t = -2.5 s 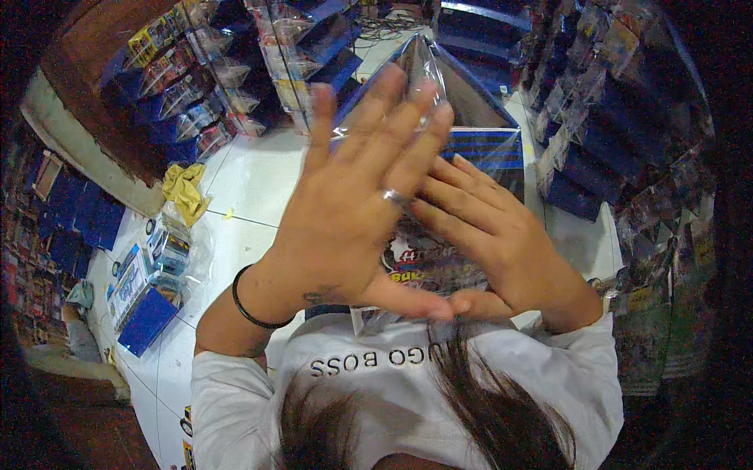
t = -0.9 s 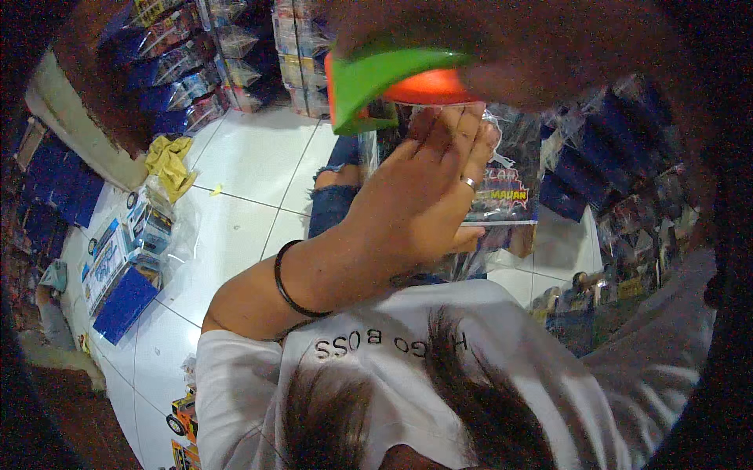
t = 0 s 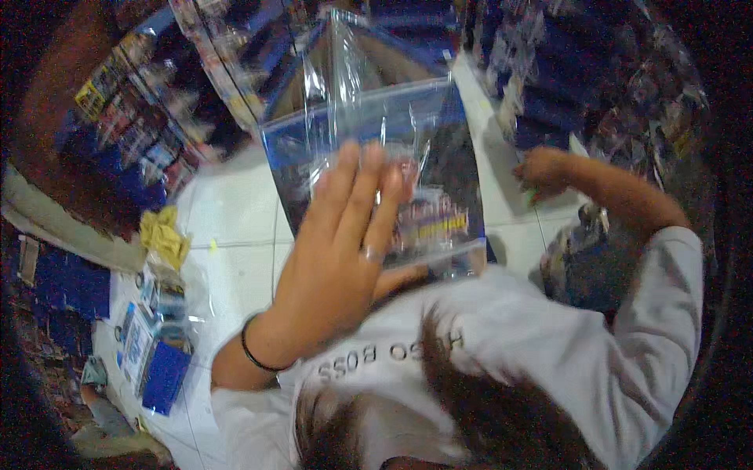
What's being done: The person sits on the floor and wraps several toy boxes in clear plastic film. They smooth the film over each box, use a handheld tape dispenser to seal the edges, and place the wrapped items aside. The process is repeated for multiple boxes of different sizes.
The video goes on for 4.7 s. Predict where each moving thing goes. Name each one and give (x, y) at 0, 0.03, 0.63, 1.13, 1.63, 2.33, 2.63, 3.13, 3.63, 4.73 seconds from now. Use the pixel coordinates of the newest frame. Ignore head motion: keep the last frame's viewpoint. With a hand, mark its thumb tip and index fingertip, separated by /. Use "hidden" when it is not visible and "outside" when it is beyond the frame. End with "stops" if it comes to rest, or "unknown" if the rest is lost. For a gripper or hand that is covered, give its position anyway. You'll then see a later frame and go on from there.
blue toy truck in clear plastic: (382, 141) (372, 140) (367, 75) (335, 170) (394, 104) (295, 195) (287, 192) (281, 190) (267, 177) (247, 192)
green and orange tape dispenser: (529, 193) (517, 196) (469, 196) (474, 193) stops
left hand: (398, 261)/(395, 180) (394, 272)/(387, 192) (506, 203)/(464, 141) (280, 63)/(262, 58) (340, 55)/(271, 19) (409, 226)/(399, 178) (263, 238)/(209, 207) (236, 234)/(235, 234) (228, 201)/(231, 200) (209, 166)/(212, 168)
right hand: (524, 189)/(514, 169) (514, 190)/(507, 171) (467, 184)/(484, 175) (386, 77)/(360, 78) (406, 12)/(372, 37) (267, 127)/(276, 137) (271, 136)/(245, 132) (262, 134)/(243, 125) (239, 138)/(239, 127) (215, 152)/(224, 147)

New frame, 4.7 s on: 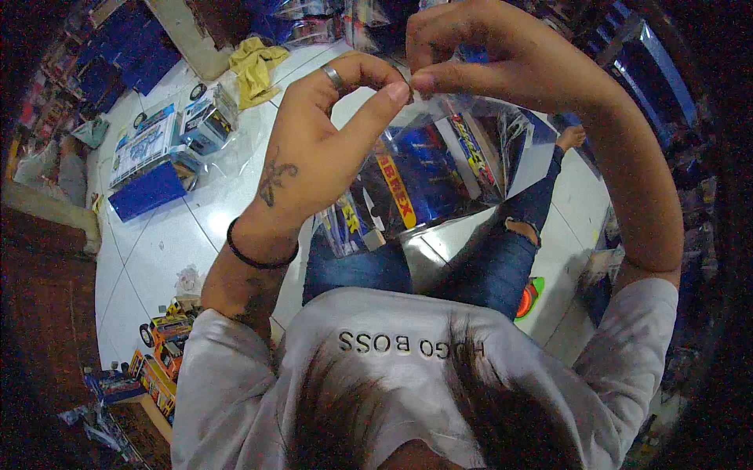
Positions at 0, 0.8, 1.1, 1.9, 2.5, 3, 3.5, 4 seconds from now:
left hand: (403, 94)/(398, 93) (398, 92)/(421, 107) (414, 127)/(402, 107) (411, 113)/(413, 107) (399, 141)/(394, 133) (398, 143)/(391, 130) (411, 148)/(404, 140) (348, 187)/(336, 174)
right hand: (431, 92)/(438, 91) (445, 118)/(442, 99) (455, 124)/(450, 106) (448, 123)/(451, 102) (459, 133)/(458, 117) (440, 141)/(434, 127) (463, 139)/(463, 125) (445, 147)/(444, 129)

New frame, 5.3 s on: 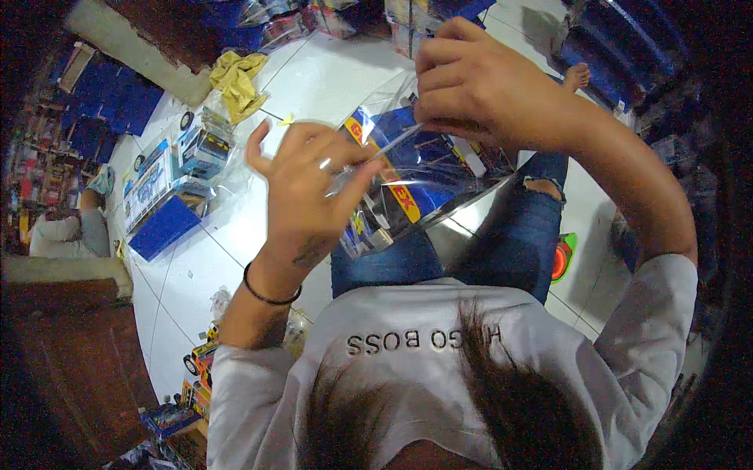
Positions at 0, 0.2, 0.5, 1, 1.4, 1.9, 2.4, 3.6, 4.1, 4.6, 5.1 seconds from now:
blue toy truck in clear plastic: (421, 167) (416, 168) (424, 170) (431, 172) (434, 167) (425, 170) (424, 170) (417, 162) (407, 143) (452, 132) (437, 156)
left hand: (368, 172)/(358, 168) (321, 200)/(310, 186) (401, 143)/(393, 128) (406, 143)/(398, 130) (394, 159)/(390, 154) (383, 149)/(373, 126) (408, 131)/(407, 130) (375, 181)/(370, 177) (363, 188)/(359, 181) (383, 171)/(375, 158) (416, 237)/(403, 172)
right hand: (443, 129)/(438, 112) (438, 132)/(434, 117) (443, 131)/(436, 113) (456, 127)/(447, 112) (464, 128)/(455, 111) (450, 132)/(445, 120) (452, 130)/(436, 115) (471, 127)/(459, 109) (403, 207)/(387, 182) (410, 213)/(399, 190) (562, 241)/(587, 237)

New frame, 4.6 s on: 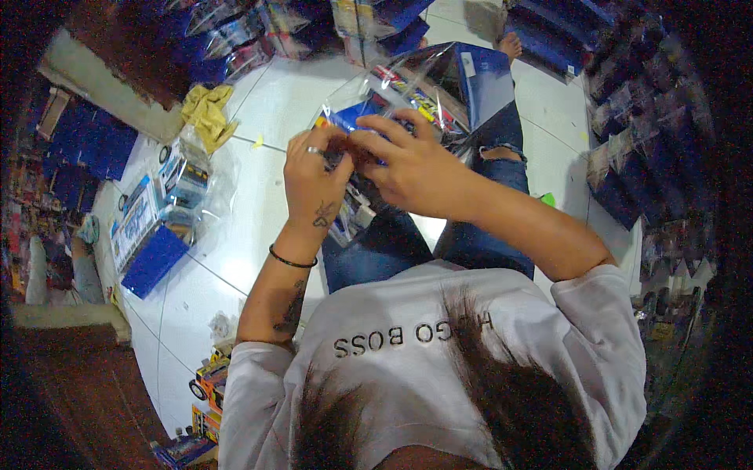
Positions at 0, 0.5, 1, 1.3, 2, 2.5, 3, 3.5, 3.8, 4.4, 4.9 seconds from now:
blue toy truck in clear plastic: (406, 108) (398, 133) (398, 144) (404, 157) (374, 143) (404, 166) (405, 144) (436, 119) (421, 113) (434, 130) outside
green and orange tape dispenser: (547, 201) (547, 201) (589, 128) (328, 117) (427, 177) (468, 213) (567, 186) (561, 202) (557, 212) stops
left hand: (351, 153)/(343, 143) (394, 213)/(369, 149) (419, 222)/(398, 159) (420, 216)/(406, 155) (417, 219)/(403, 164) (419, 214)/(425, 178) (432, 223)/(449, 188) (411, 207)/(358, 139) (284, 183)/(258, 163) (237, 215)/(244, 190) unknown
right hand: (383, 187)/(369, 169) (540, 203)/(564, 195) (589, 145)/(598, 127) (332, 113)/(344, 82) (457, 208)/(436, 168) (483, 259)/(474, 225) (568, 197)/(576, 190) (514, 95)/(516, 97) (531, 85)/(511, 87) (427, 63)/(384, 61) (626, 53)/(579, 20)

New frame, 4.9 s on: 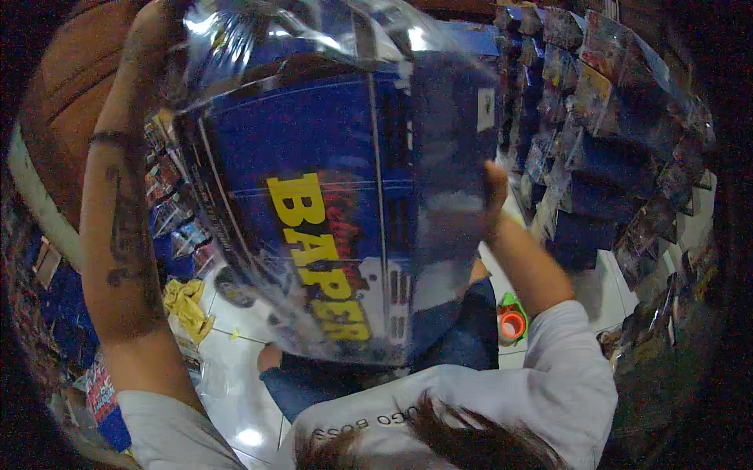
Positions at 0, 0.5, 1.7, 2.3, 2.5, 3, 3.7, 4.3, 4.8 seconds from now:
blue toy truck in clear plastic: (335, 194) (407, 180) (442, 14) (439, 29) (440, 24) (449, 35) stops
red toy truck in clear plastic: (104, 394) (104, 394) (104, 394) (104, 394) (104, 394) (104, 394) (104, 394) (84, 387) (255, 329)
left hand: outside (318, 85)/(290, 40) outside outside (395, 5)/(385, 9) (321, 296)/(295, 274) (305, 447)/(286, 433) (304, 440)/(290, 429) (214, 402)/(234, 376)
right hand: (485, 163)/(437, 157) (504, 201)/(485, 180) outside/(473, 3) (470, 6)/(464, 9) (463, 16)/(469, 25) (419, 181)/(422, 166) (120, 334)/(117, 319) (141, 325)/(146, 332) (307, 284)/(300, 283)

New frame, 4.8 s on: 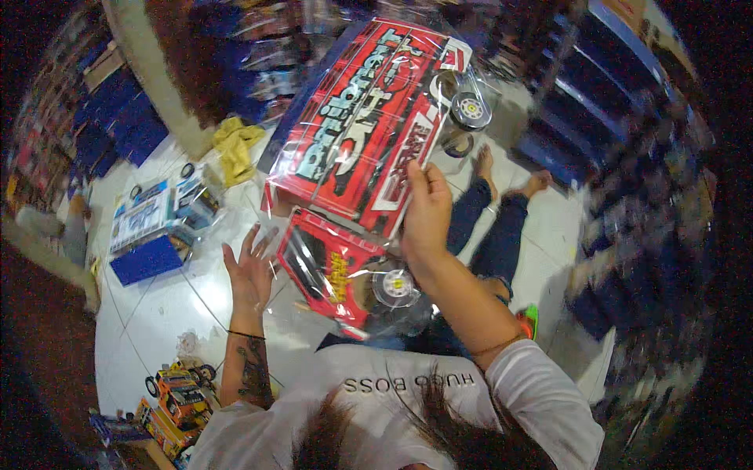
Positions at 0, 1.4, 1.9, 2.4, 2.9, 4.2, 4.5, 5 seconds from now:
red toy truck in clear plastic: (365, 164) (475, 256) (474, 256) (514, 253) (541, 242) (549, 214) (488, 193) (479, 184)
left hand: (221, 245)/(256, 228) (317, 302)/(313, 300) (303, 288)/(301, 288) (301, 60)/(288, 67) (297, 148)/(293, 147) (403, 68)/(427, 76) (355, 86)/(382, 86) (346, 90)/(375, 89)
right hand: (411, 163)/(402, 159) (530, 376)/(540, 366) (563, 355)/(554, 355) (681, 167)/(677, 162) (697, 148)/(702, 124) unknown

